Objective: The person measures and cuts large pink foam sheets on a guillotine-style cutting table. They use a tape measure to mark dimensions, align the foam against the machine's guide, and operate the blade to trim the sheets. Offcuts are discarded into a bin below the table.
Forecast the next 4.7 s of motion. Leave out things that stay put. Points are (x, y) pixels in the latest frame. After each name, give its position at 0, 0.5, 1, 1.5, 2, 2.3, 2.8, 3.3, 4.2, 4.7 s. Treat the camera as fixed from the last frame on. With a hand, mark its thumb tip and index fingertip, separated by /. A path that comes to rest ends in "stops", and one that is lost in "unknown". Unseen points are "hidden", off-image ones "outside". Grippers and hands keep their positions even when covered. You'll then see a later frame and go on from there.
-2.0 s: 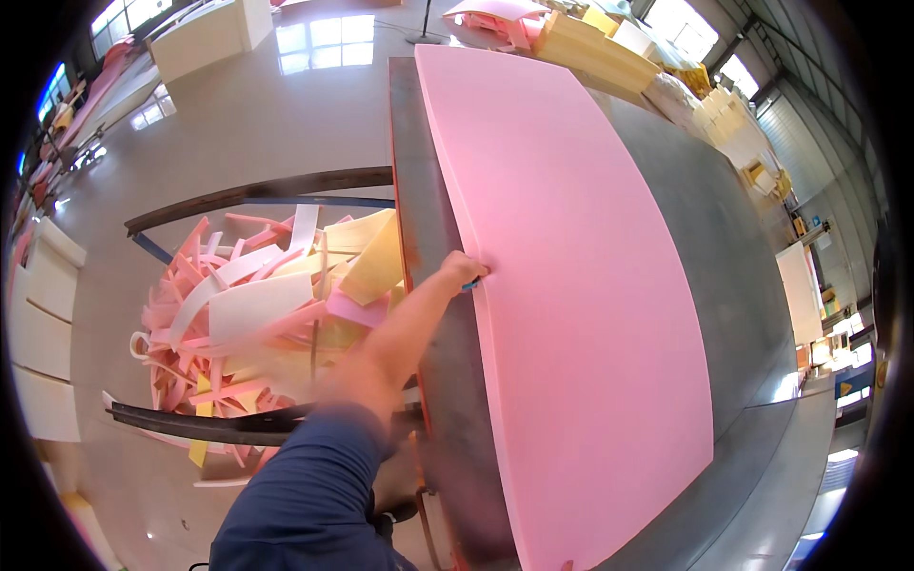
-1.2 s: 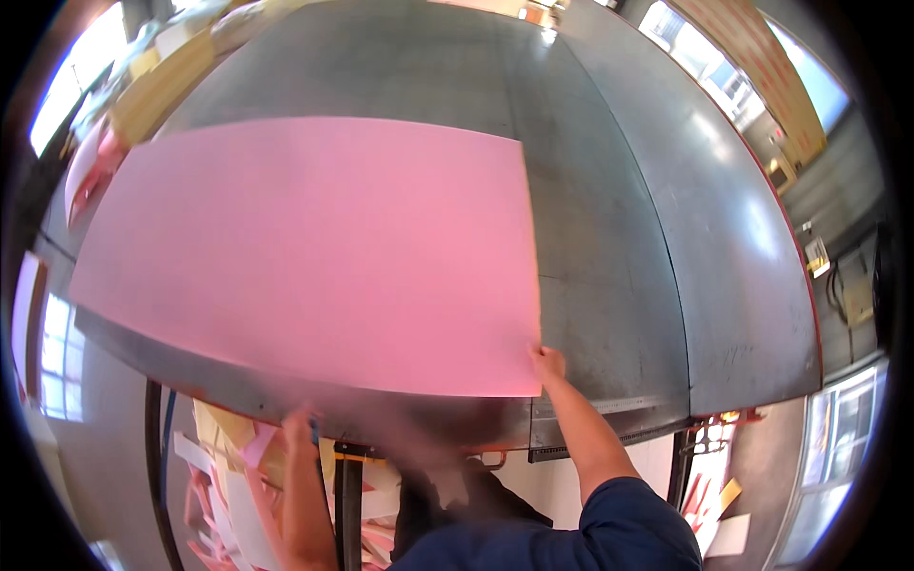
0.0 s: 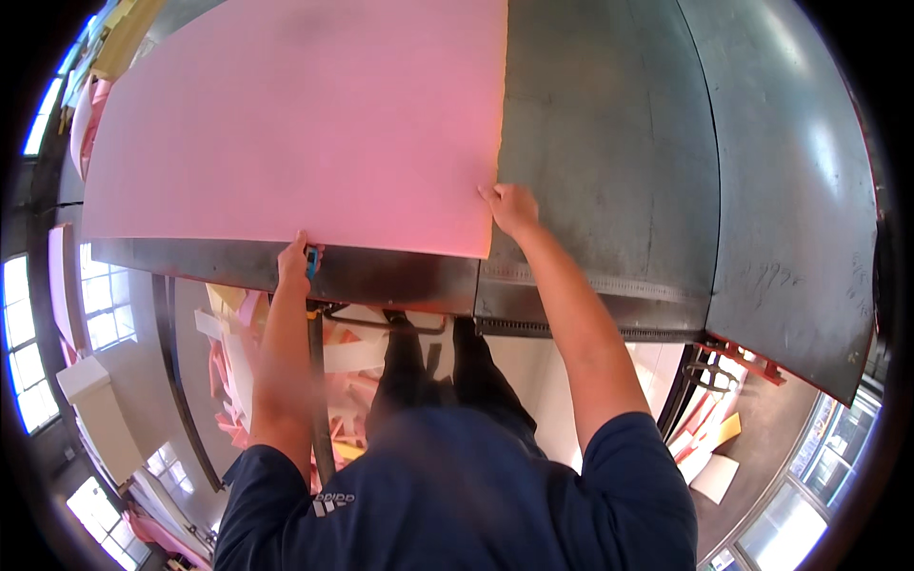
large pink foam sheet: (300, 121) (302, 127) (305, 113) (273, 131) (281, 97) (303, 79) (255, 113) (220, 135) (128, 197) (128, 197)
blue tape measure: (313, 260) (313, 261) (313, 259) (313, 272) (317, 273) (312, 272) (325, 270) hidden hidden outside
left hand: (303, 231)/(316, 243) (306, 230)/(316, 239) (305, 228)/(316, 242) (303, 245)/(311, 253) (308, 236)/(317, 248) (305, 239)/(317, 252) (314, 242)/(326, 257) (292, 347)/(295, 347) outside outside
right hand: (480, 192)/(495, 208) (485, 190)/(500, 207) (490, 187)/(506, 208) (314, 187)/(298, 134) (352, 172)/(358, 128) (424, 144)/(451, 114) (446, 153)/(464, 119) (423, 185)/(441, 150) (408, 429)/(392, 409) outside

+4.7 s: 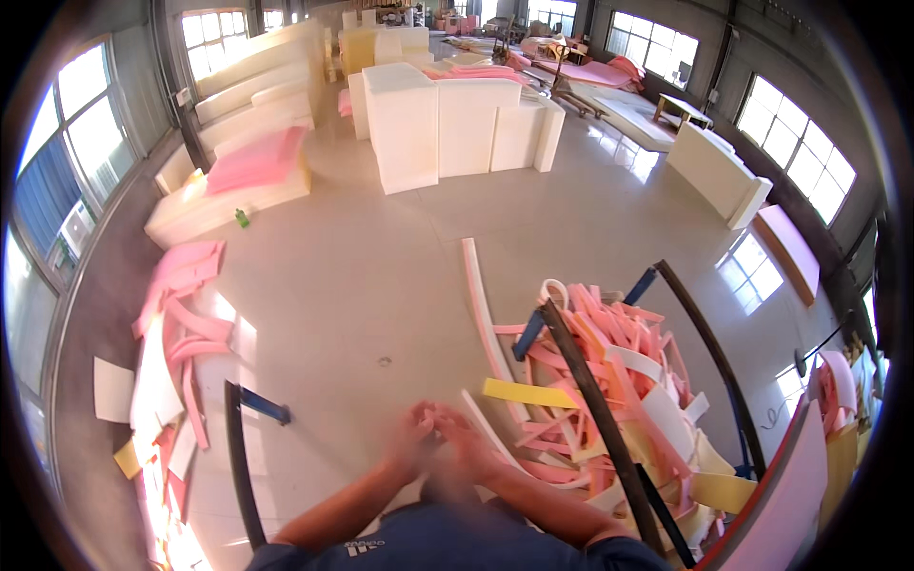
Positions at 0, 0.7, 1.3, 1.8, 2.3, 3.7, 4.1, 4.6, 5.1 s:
blue tape measure: (433, 433) (438, 251) (551, 222) (587, 224) (657, 225) (778, 274) (801, 307) (809, 334) (815, 360)
left hand: (433, 419)/(435, 405) (432, 247)/(431, 251) (477, 125)/(473, 126) (580, 187)/(581, 187) (590, 182)/(586, 183) (785, 277)/(782, 278) (805, 310)/(803, 312) (805, 342)/(802, 341) (808, 367)/(806, 366)
right hand: (430, 454)/(431, 413) (441, 257)/(430, 235) (542, 216)/(543, 223) (593, 223)/(589, 224) (664, 224)/(660, 224) (778, 275)/(775, 274) (805, 310)/(804, 310) (811, 367)/(811, 368) (789, 427)/(790, 428)

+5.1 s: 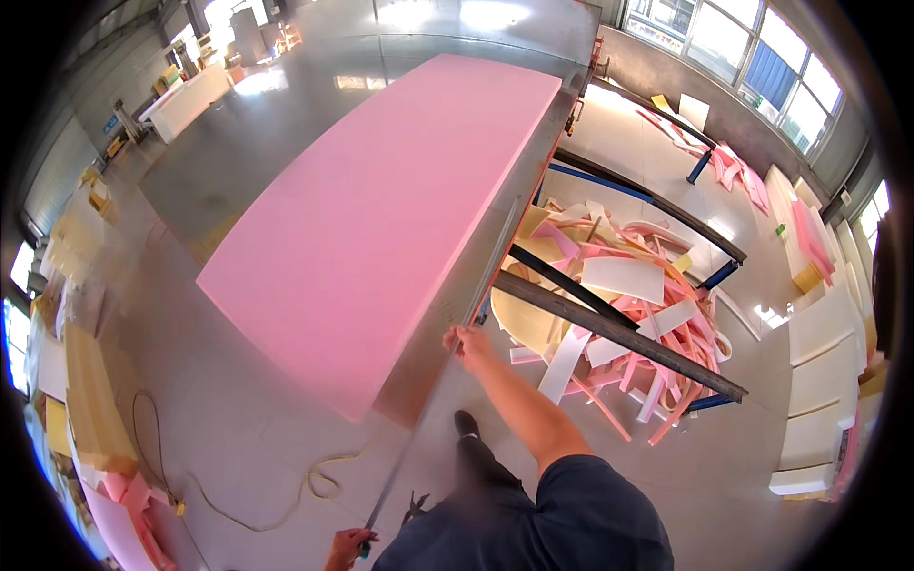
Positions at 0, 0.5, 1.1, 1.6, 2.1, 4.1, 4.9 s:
blue tape measure: (363, 547) (389, 454) (419, 414) (460, 329) (470, 318) (361, 453) (361, 453)
left hand: (369, 532)/(375, 535) (393, 443)/(399, 452) (430, 376)/(437, 384) (458, 319)/(463, 327) (471, 304)/(477, 312) (366, 428)/(370, 438) (367, 430)/(371, 440)
right hand: (461, 326)/(452, 330) (451, 306)/(446, 311) (465, 284)/(459, 292) (476, 270)/(472, 267) (484, 261)/(482, 257) (338, 411)/(332, 409) (337, 417)/(334, 405)

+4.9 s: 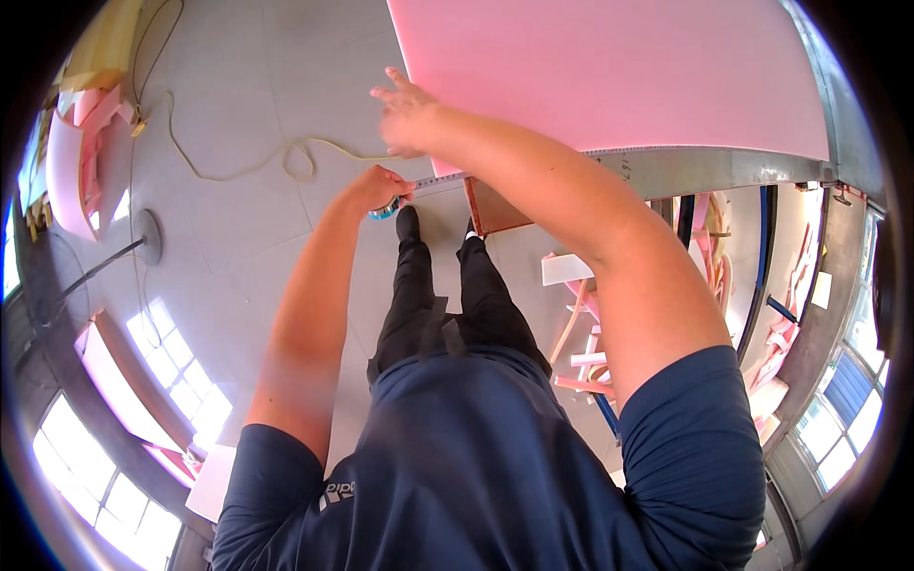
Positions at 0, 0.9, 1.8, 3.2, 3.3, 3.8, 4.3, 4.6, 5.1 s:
blue tape measure: (384, 207) (385, 210) (380, 281) (170, 201) (149, 157) (150, 1) outside outside outside
left hand: (414, 187)/(408, 200) (412, 188)/(408, 199) (412, 265)/(414, 275) (190, 165)/(210, 166) (149, 133)/(168, 127) unknown
right hand: (398, 151)/(405, 131) (423, 139)/(431, 129) (660, 191)/(638, 178) (129, 72)/(140, 71) (109, 144)/(123, 105) (136, 2)/(145, 14) outside outside outside

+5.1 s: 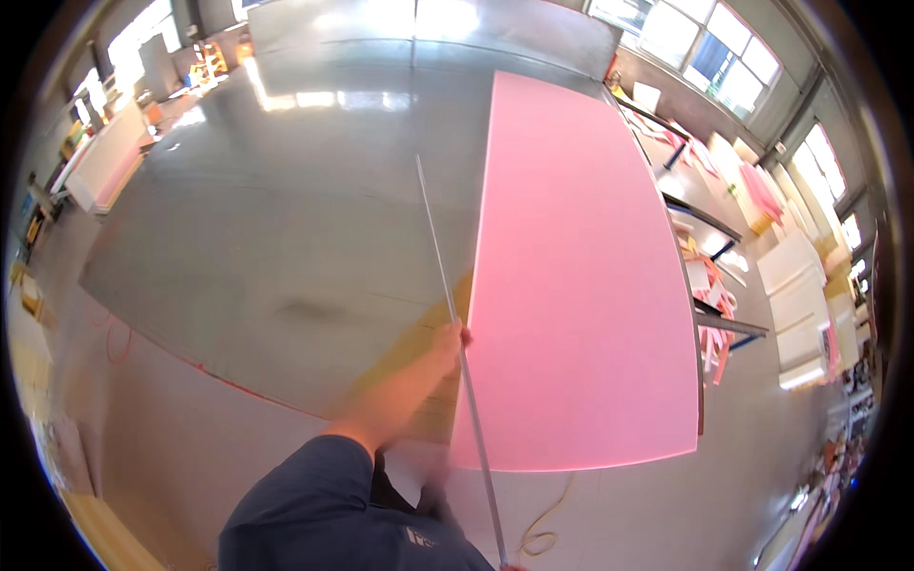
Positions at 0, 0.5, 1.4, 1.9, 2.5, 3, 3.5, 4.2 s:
blue tape measure: (510, 567) (449, 489) (450, 306) (459, 310) (418, 496) (427, 496) (430, 494) (411, 480)
left hand: (457, 318)/(468, 333) (387, 364)/(368, 315) (389, 379)/(367, 332) (382, 375)/(365, 325) (375, 361)/(362, 313) unknown
right hand: (505, 546)/(497, 549) (451, 468)/(442, 470) (451, 285)/(446, 287) (460, 293)/(453, 294) (433, 482)/(427, 486) (439, 478)/(432, 483) (439, 477)/(433, 482) (410, 458)/(401, 459)

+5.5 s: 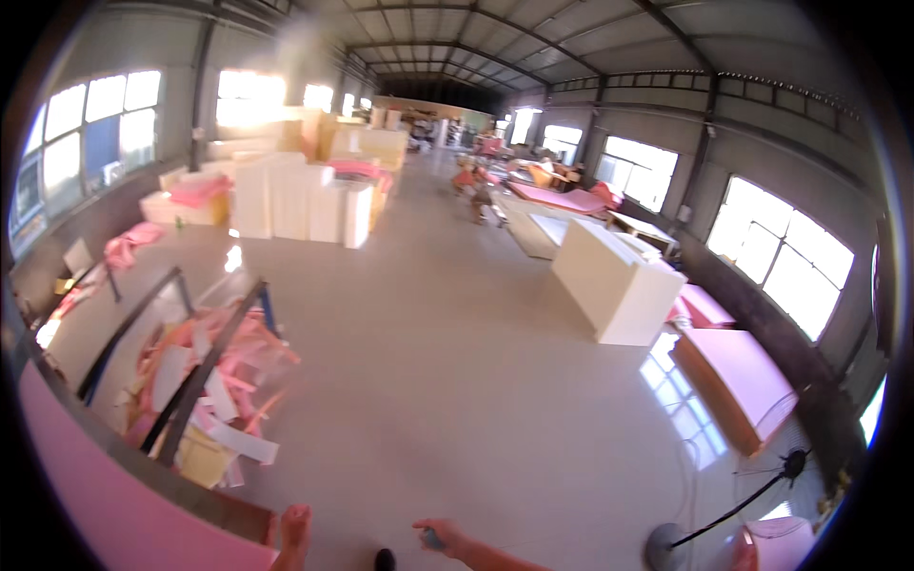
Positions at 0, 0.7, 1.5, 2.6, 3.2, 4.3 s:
left hand: (306, 508)/(306, 513) (318, 393)/(317, 389) (304, 292)/(297, 285) (239, 252)/(235, 252) (226, 271)/(223, 277) (171, 288)/(171, 291)
right hand: (414, 518)/(408, 527) (383, 359)/(384, 361) (414, 334)/(417, 335) (315, 259)/(316, 261) (229, 236)/(230, 238) (119, 282)/(120, 282)

